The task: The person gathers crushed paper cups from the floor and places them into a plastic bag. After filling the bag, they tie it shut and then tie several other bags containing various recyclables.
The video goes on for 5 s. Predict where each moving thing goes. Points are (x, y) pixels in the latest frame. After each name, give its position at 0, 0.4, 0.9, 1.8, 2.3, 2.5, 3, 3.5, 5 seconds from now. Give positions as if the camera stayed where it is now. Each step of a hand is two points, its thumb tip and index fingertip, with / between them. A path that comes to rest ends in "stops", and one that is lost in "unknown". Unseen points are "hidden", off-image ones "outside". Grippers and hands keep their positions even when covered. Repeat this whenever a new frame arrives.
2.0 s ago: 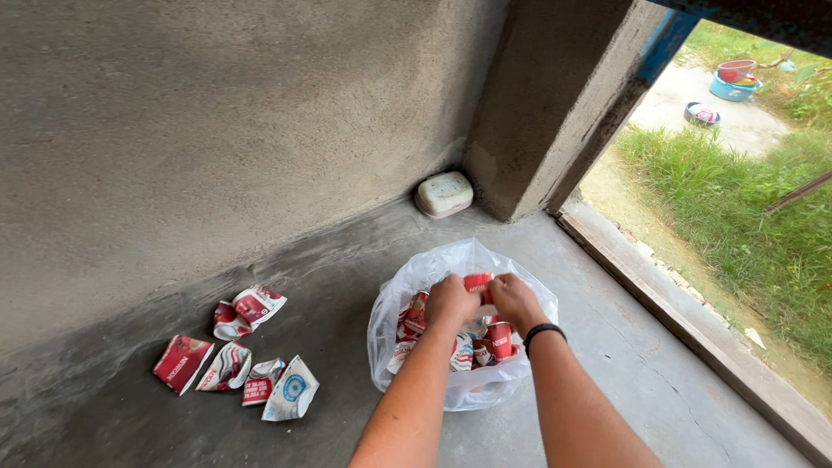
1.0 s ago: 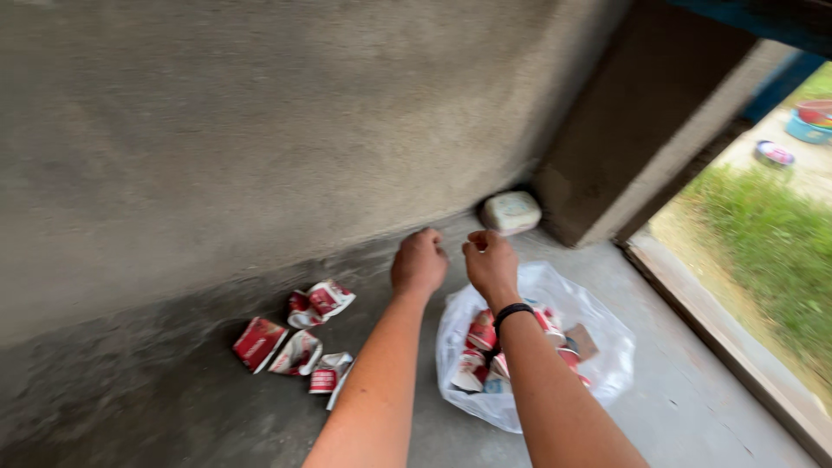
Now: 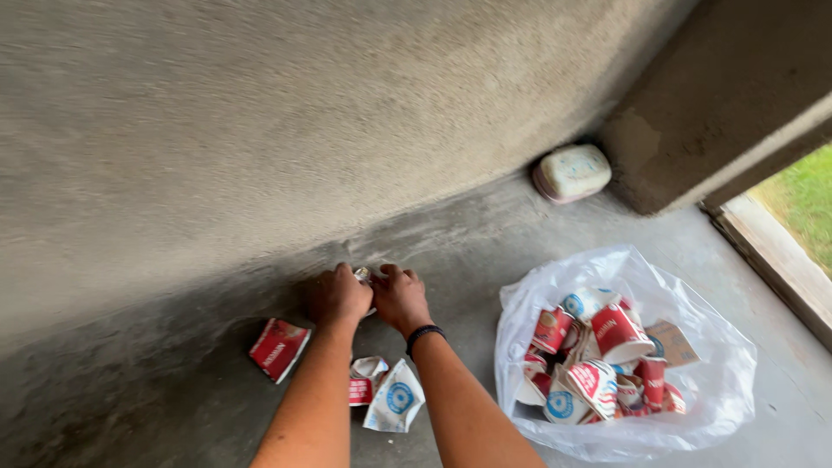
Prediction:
crumpled red and white cup: (365, 279) (418, 259) (629, 265) (590, 342) (590, 342) (590, 342) (590, 342) (590, 342) hidden
crushed red and white Nescafe cup: (338, 316) (338, 316) (338, 316) (338, 316) (338, 316) (338, 316) (347, 299) (372, 289) (611, 311)
left hand: (360, 283)/(346, 274) (411, 236)/(397, 246) (592, 246)/(576, 249) (558, 261)/(556, 258) (350, 248)/(347, 242) (329, 280)/(319, 276) (340, 291)/(330, 284) (358, 278)/(349, 272) (588, 313)/(571, 296)
right hand: (372, 279)/(384, 269) (416, 245)/(420, 243) (611, 253)/(606, 235) (615, 267)/(621, 255) (435, 253)/(442, 235) (387, 289)/(394, 272) (367, 300)/(382, 287) (387, 287)/(396, 272) (594, 301)/(611, 286)

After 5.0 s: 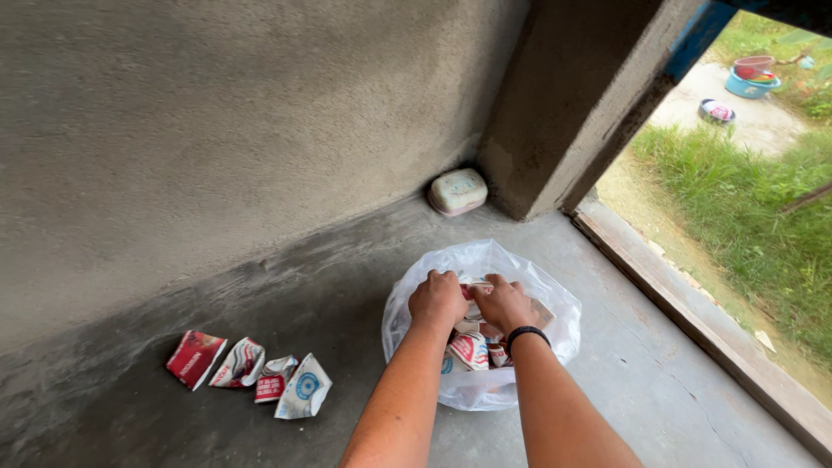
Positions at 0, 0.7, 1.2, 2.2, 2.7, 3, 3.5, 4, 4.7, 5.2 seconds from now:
crushed red and white Nescafe cup: (477, 290) (468, 304) (468, 304) (468, 304) (468, 304) (468, 304) (468, 304) (468, 304) (468, 304) hidden
crushed striped paper cup: hidden hidden (242, 364) (425, 231) (490, 292) (491, 301) (471, 326) stops
crushed red cup with white lettering: (274, 380) (274, 380) (274, 380) (274, 380) (274, 380) (274, 380) (274, 380) (274, 380) (291, 315) (421, 253)
left hand: (464, 296)/(451, 286) (262, 298)/(255, 293) (246, 376)/(242, 382) (423, 241)/(403, 223) (497, 310)/(484, 291) (481, 320)/(480, 313) (391, 250)/(381, 256) (269, 383)/(263, 377) (288, 314)/(276, 315) (416, 257)/(408, 256)
right hand: (471, 288)/(489, 276) (344, 271)/(349, 259) (258, 352)/(265, 340) (452, 233)/(456, 225) (513, 309)/(515, 318) (503, 315)/(516, 321) (469, 251)/(470, 245) (298, 354)/(297, 326) (307, 305)/(309, 291) (434, 242)/(442, 226)

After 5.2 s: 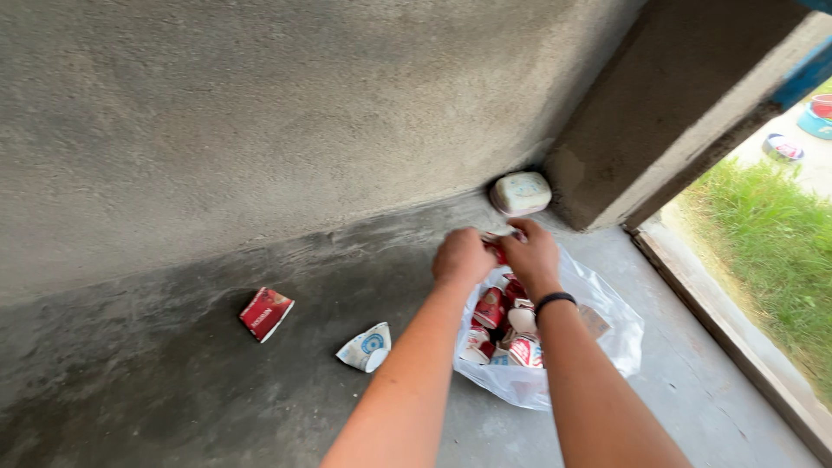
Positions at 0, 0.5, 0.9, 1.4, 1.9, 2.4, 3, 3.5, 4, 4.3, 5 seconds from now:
crushed red cup with white lettering: (495, 246) (513, 309) (506, 297) (512, 286) stops
crushed white cup with blue logo: (367, 348) (367, 348) (367, 348) (367, 348) (367, 348) (378, 330) (452, 203) (572, 261) (553, 295) (551, 317) (551, 317)
left hand: (489, 249)/(478, 247) (495, 293)/(473, 257) (495, 269)/(488, 265) (441, 246)/(427, 252) (361, 333)/(348, 329) (370, 326)/(347, 323) (431, 199)/(411, 189) (549, 267)/(540, 255) (531, 302)/(529, 293) (525, 275)/(523, 264) (284, 265)/(258, 257)
right hand: (506, 237)/(513, 221) (524, 309)/(540, 267) (499, 329)/(495, 287) (502, 259)/(506, 255) (375, 319)/(388, 297) (382, 323)/(398, 313) (445, 209)/(466, 196) (576, 256)/(588, 254) (551, 303)/(558, 297) (559, 274)/(561, 272) (345, 252)/(349, 234)

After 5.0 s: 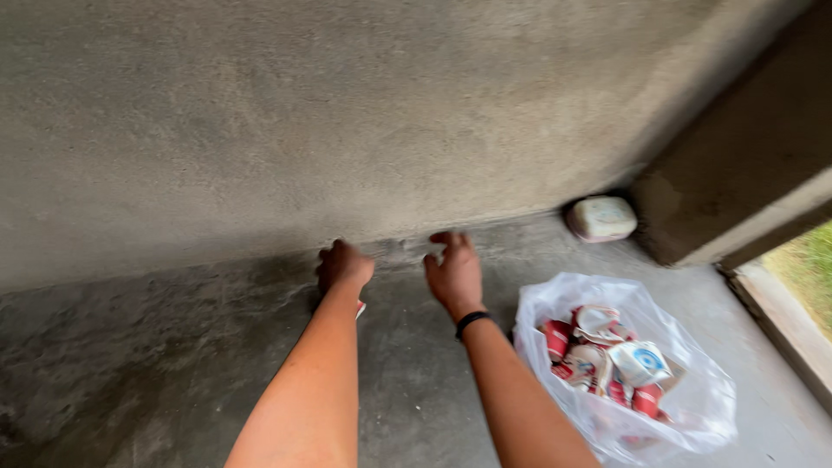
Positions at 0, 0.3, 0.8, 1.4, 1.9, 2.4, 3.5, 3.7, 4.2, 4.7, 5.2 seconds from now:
translucent white plastic bag: (624, 368) (624, 368) (624, 368) (624, 368) (624, 368) (614, 371) (591, 359) (583, 363) (599, 339) (602, 325) (697, 309)
flattened red Nescafe cup: (359, 308) (339, 311) (361, 307) (606, 249) (629, 368) (629, 368) (629, 368) (629, 368) (629, 368) hidden hidden
left hand: (369, 262)/(345, 251) (329, 292)/(311, 300) (349, 271)/(341, 293) (572, 220)/(556, 231) (560, 304)/(536, 261) (583, 300)/(580, 288) (565, 315)/(546, 271) (558, 327)/(550, 305) (519, 290)/(527, 249) (509, 229)/(516, 215) (586, 165)/(599, 146)
right hand: (429, 258)/(435, 242) (357, 292)/(370, 275) (365, 284)/(368, 289) (578, 233)/(587, 240) (590, 324)/(603, 312) (672, 369)/(677, 376) (697, 362)/(753, 355) (658, 375)/(671, 377) (687, 346)/(688, 341) (788, 348)/(787, 328) outside

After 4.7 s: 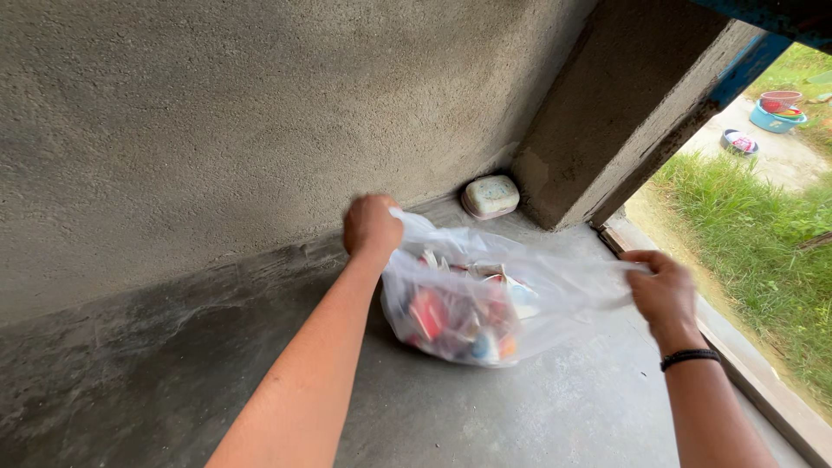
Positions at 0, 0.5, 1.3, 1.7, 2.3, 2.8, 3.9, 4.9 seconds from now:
translucent white plastic bag: (481, 292) (535, 259) (513, 326) (508, 329) (500, 328) (503, 328) (537, 335) (515, 306)
left hand: (391, 222)/(396, 207) (431, 149)/(440, 130) (567, 188)/(557, 164) (523, 296)/(530, 259) (536, 263)/(534, 233) (533, 276)/(539, 247) (572, 311)/(571, 282) (561, 276)/(558, 272)
right hand: (629, 278)/(627, 262) (702, 224)/(708, 205) (538, 208)/(535, 204) (564, 197)/(550, 206) (527, 219)/(537, 217) (566, 206)/(577, 193) (533, 236)/(540, 226) (537, 266)/(531, 248)

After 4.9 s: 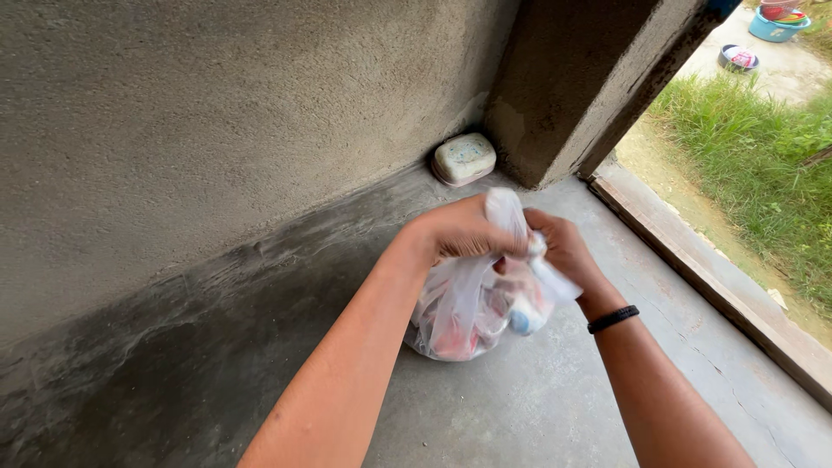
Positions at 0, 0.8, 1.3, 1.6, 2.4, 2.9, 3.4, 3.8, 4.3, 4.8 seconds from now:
translucent white plastic bag: (481, 292) (468, 284) (495, 276) (495, 300) (486, 304) (488, 305) (481, 314) (484, 313) (485, 317) (466, 301)
left hand: (531, 252)/(530, 245) (517, 227)/(538, 218) (458, 287)/(457, 280) (440, 311)/(433, 321) (434, 312)/(416, 321) (479, 253)/(479, 229) (505, 274)/(472, 201) (508, 264)/(491, 206) (477, 243)/(487, 255) (483, 260)/(497, 253)
right hand: (509, 239)/(501, 218) (542, 185)/(513, 190) (563, 219)/(556, 237) (575, 236)/(573, 254) (509, 281)/(528, 273) (538, 248)/(564, 235) (499, 268)/(491, 252) (505, 233)/(497, 245) (501, 283)/(494, 274) (510, 231)/(482, 243)

